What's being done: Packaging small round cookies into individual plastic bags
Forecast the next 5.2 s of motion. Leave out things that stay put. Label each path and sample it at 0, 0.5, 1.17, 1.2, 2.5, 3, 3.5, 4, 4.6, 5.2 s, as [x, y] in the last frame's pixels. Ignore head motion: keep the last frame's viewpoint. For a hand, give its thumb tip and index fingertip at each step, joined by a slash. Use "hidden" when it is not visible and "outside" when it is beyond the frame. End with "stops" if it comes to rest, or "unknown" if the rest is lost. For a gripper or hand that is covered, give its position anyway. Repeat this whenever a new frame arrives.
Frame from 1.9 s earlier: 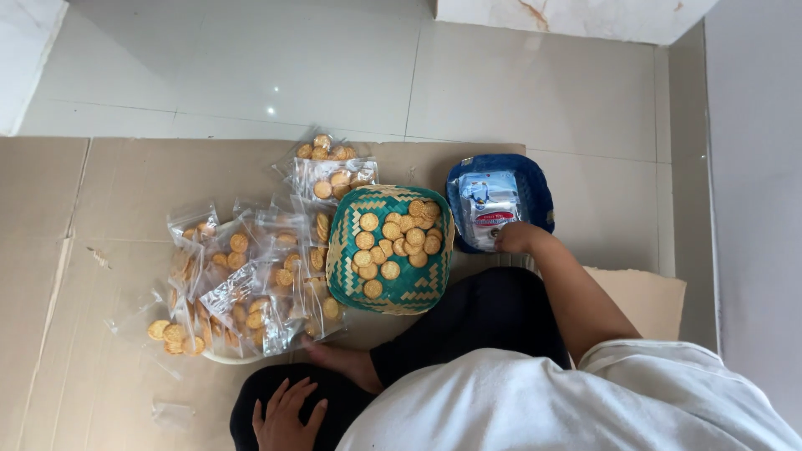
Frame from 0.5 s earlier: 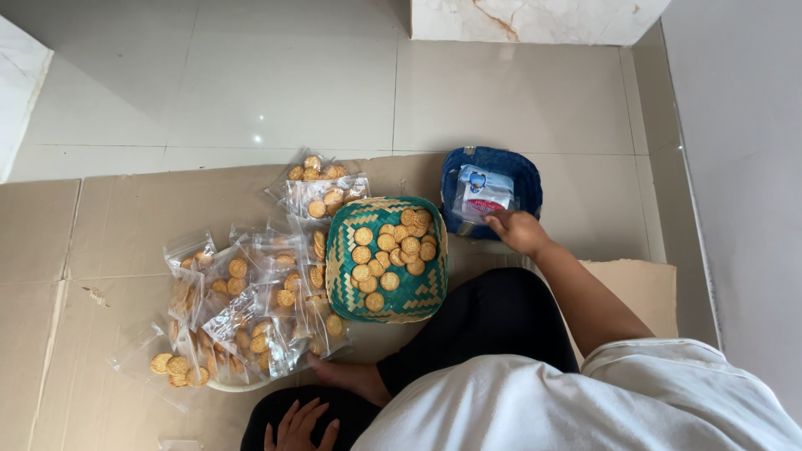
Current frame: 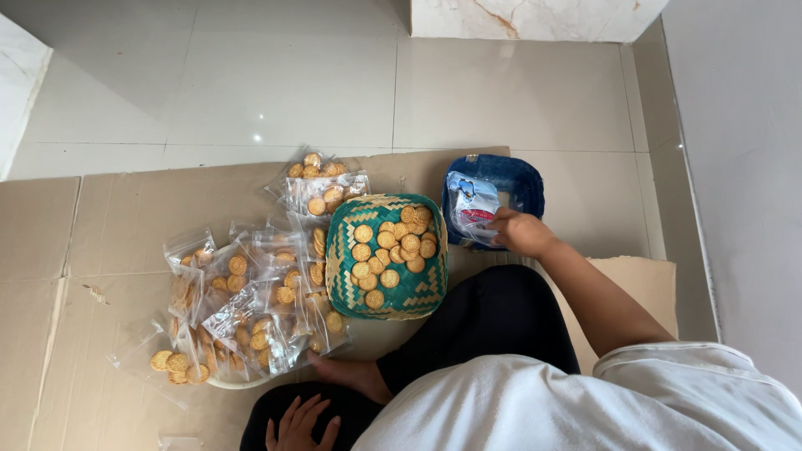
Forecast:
labeled pack of plastic bags: [475, 207] [497, 202] [500, 196] [497, 195] [466, 256] [472, 254] [480, 255] [485, 259] [484, 259] [470, 250]
left hand: [337, 418]/[328, 398] [338, 417]/[329, 399] [337, 410]/[330, 392] [339, 404]/[332, 388] [429, 267]/[481, 267] [438, 255]/[488, 264] [445, 261]/[493, 281] [452, 263]/[500, 275] [448, 257]/[491, 281] [459, 260]/[501, 265]
right hand: [499, 241]/[486, 226] [498, 239]/[498, 230] [504, 225]/[505, 222] [506, 224]/[507, 221] [480, 288]/[488, 285] [483, 324]/[477, 310] [485, 303]/[477, 297] [484, 321]/[476, 306] [486, 309]/[475, 302] [475, 310]/[474, 299]

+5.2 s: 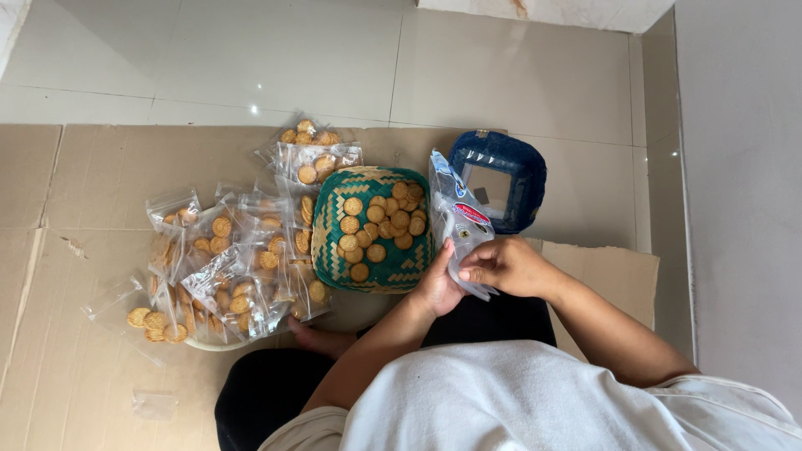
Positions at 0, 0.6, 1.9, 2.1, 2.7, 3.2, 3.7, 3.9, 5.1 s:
labeled pack of plastic bags: [460, 223] [460, 222] [471, 200] [471, 194] [484, 191] stops
clear zip bag: hidden hidden [489, 240] [485, 224] [433, 250] [381, 269] [358, 286] [346, 286] [376, 301]
left hand: [448, 231]/[490, 241] [450, 231]/[485, 240] [458, 232]/[459, 218] [460, 234]/[457, 229] [387, 273]/[396, 261] [349, 307]/[355, 303] [359, 309]/[346, 316] [368, 321]/[350, 315] [372, 319]/[369, 308]
right hand: [459, 279]/[459, 270] [459, 274]/[459, 269] [496, 233]/[495, 232] [525, 223]/[523, 217] [478, 239]/[481, 217] [419, 247]/[421, 221] [363, 298]/[365, 291] [351, 305]/[358, 300] [368, 304]/[375, 306]

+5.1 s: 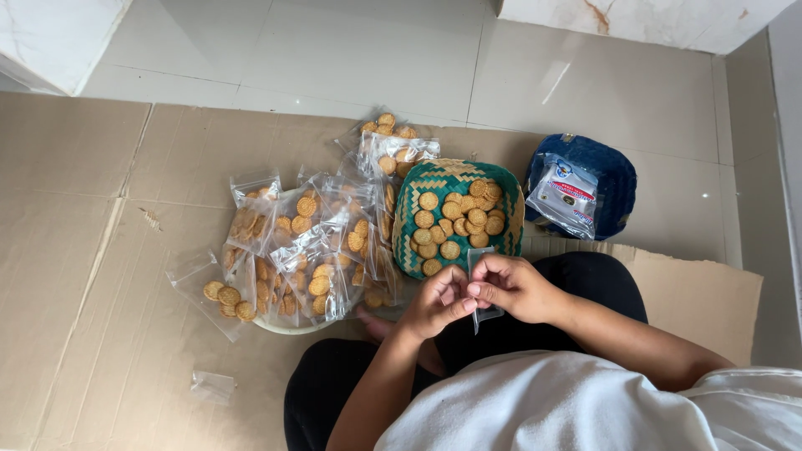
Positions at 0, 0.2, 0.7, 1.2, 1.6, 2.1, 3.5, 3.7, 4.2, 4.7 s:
clear zip bag: [481, 286] [478, 285] [461, 266] [491, 244] [477, 246] [459, 262] [401, 266] [411, 267] [418, 265] [418, 249]
left hand: [481, 302]/[473, 293] [477, 298]/[473, 297] [462, 287]/[457, 291] [470, 281]/[458, 288] [462, 285]/[448, 295] [452, 291]/[447, 274] [373, 262]/[370, 229] [368, 258]/[366, 232] [367, 257]/[372, 236] [373, 250]/[380, 228]
right hand: [472, 289]/[476, 292] [472, 289]/[477, 289] [471, 281]/[481, 280] [464, 282]/[464, 270] [465, 285]/[476, 288] [471, 307]/[469, 302] [438, 311]/[423, 284] [441, 302]/[426, 291] [446, 308]/[424, 280] [454, 298]/[434, 282]

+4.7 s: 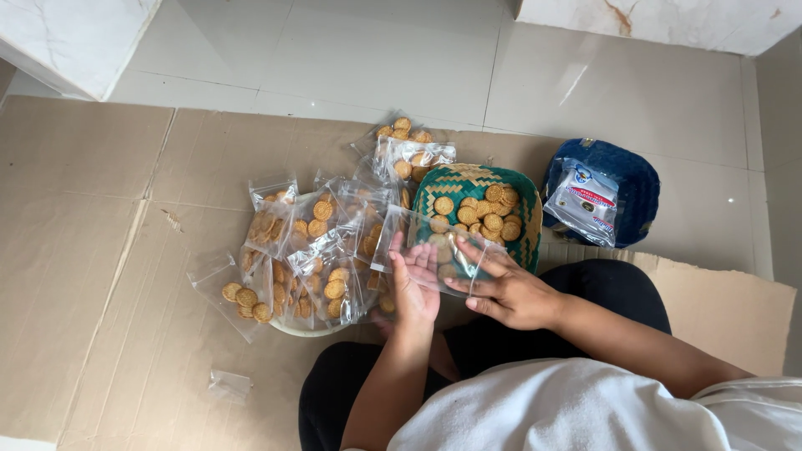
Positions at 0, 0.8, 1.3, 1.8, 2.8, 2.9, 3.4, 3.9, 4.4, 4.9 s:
clear zip bag: [432, 253] [487, 313] [498, 290] [474, 306] [499, 326] [498, 313] [496, 321] [419, 296] [444, 314] [445, 306]
left hand: [387, 254]/[394, 232] [445, 311]/[491, 303] [469, 311]/[498, 268] [496, 309]/[507, 281] [508, 333]/[520, 281] [509, 331]/[516, 275] [513, 356]/[507, 286] [417, 294]/[424, 253] [420, 300]/[450, 263] [429, 286]/[458, 269]
right hand: [468, 303]/[448, 287] [549, 334]/[535, 329] [533, 299]/[533, 288] [525, 314]/[494, 298] [511, 326]/[514, 332] [505, 323]/[497, 327] [498, 338]/[513, 328] [480, 200]/[473, 186] [481, 252]/[476, 239] [474, 240]/[471, 235]

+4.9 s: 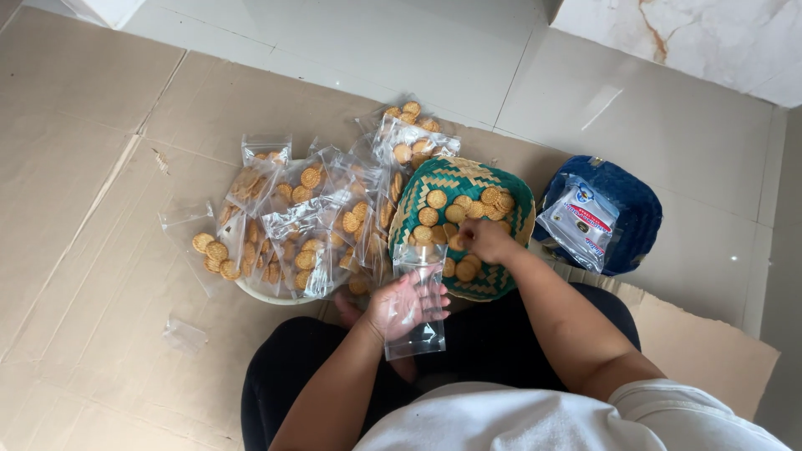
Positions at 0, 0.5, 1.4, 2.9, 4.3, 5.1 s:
clear zip bag: [417, 301] [418, 304] [417, 302] [424, 306] [440, 266] [442, 267]
small round cookie: [457, 242] [458, 210] [425, 287] [418, 337] [442, 298] [441, 296]
small round cookie: hidden hidden hidden [454, 231] [443, 273] [445, 273]
left hand: [405, 276]/[438, 266] [407, 277]/[444, 272] [409, 278]/[448, 281] [415, 281]/[453, 282] [442, 296]/[440, 285] [441, 298]/[441, 284]
right hand: [463, 241]/[461, 236] [469, 211]/[465, 203] [451, 257]/[437, 267] [460, 228]/[461, 217] [458, 252]/[472, 246] [483, 237]/[485, 232]

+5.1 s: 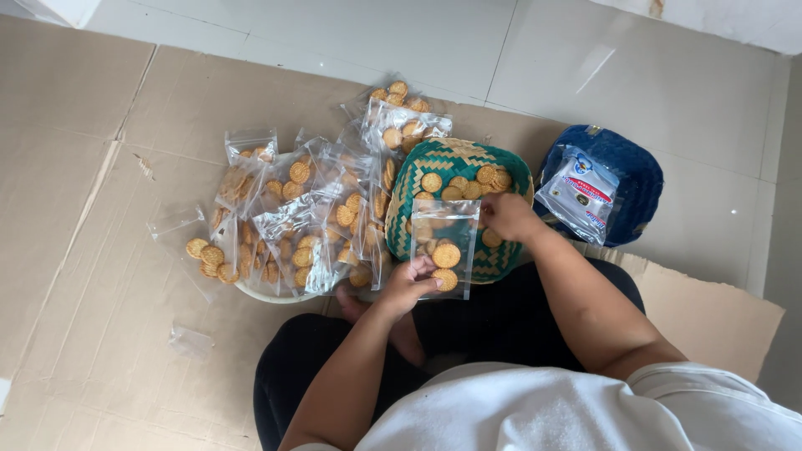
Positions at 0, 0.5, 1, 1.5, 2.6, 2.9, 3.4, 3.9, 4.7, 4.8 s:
clear zip bag: [442, 249] [462, 257] [466, 259] [470, 260] [437, 295] [437, 301] [446, 300] [474, 286] [465, 284] [467, 286]
small round cookie: [444, 279] [452, 286] [454, 288] [458, 292] [433, 324] [430, 330] [443, 334] [458, 320] [451, 311] [449, 314]
small round cookie: [446, 256] [459, 265] [465, 266] [468, 267] [437, 299] [438, 306] [445, 314] [467, 307] [469, 288] [469, 294]
small round cookie: hidden [501, 196] [493, 210] [496, 199] [466, 228] [452, 253] [449, 285] [471, 291] [456, 274] [458, 276]
left hand: [444, 281]/[442, 267] [451, 285]/[450, 272] [453, 289]/[453, 275] [456, 293]/[457, 264] [408, 264]/[465, 257] [413, 269]/[471, 270] [415, 255]/[474, 267] [469, 316]/[479, 272] [468, 292]/[463, 268] [467, 292]/[463, 272]
right hand: [481, 216]/[483, 210] [509, 193]/[513, 186] [492, 210]/[498, 197] [494, 210]/[503, 208] [472, 228]/[475, 211] [456, 254]/[460, 237] [470, 275]/[469, 264] [489, 290]/[478, 285] [487, 278]/[458, 264] [489, 284]/[459, 270]

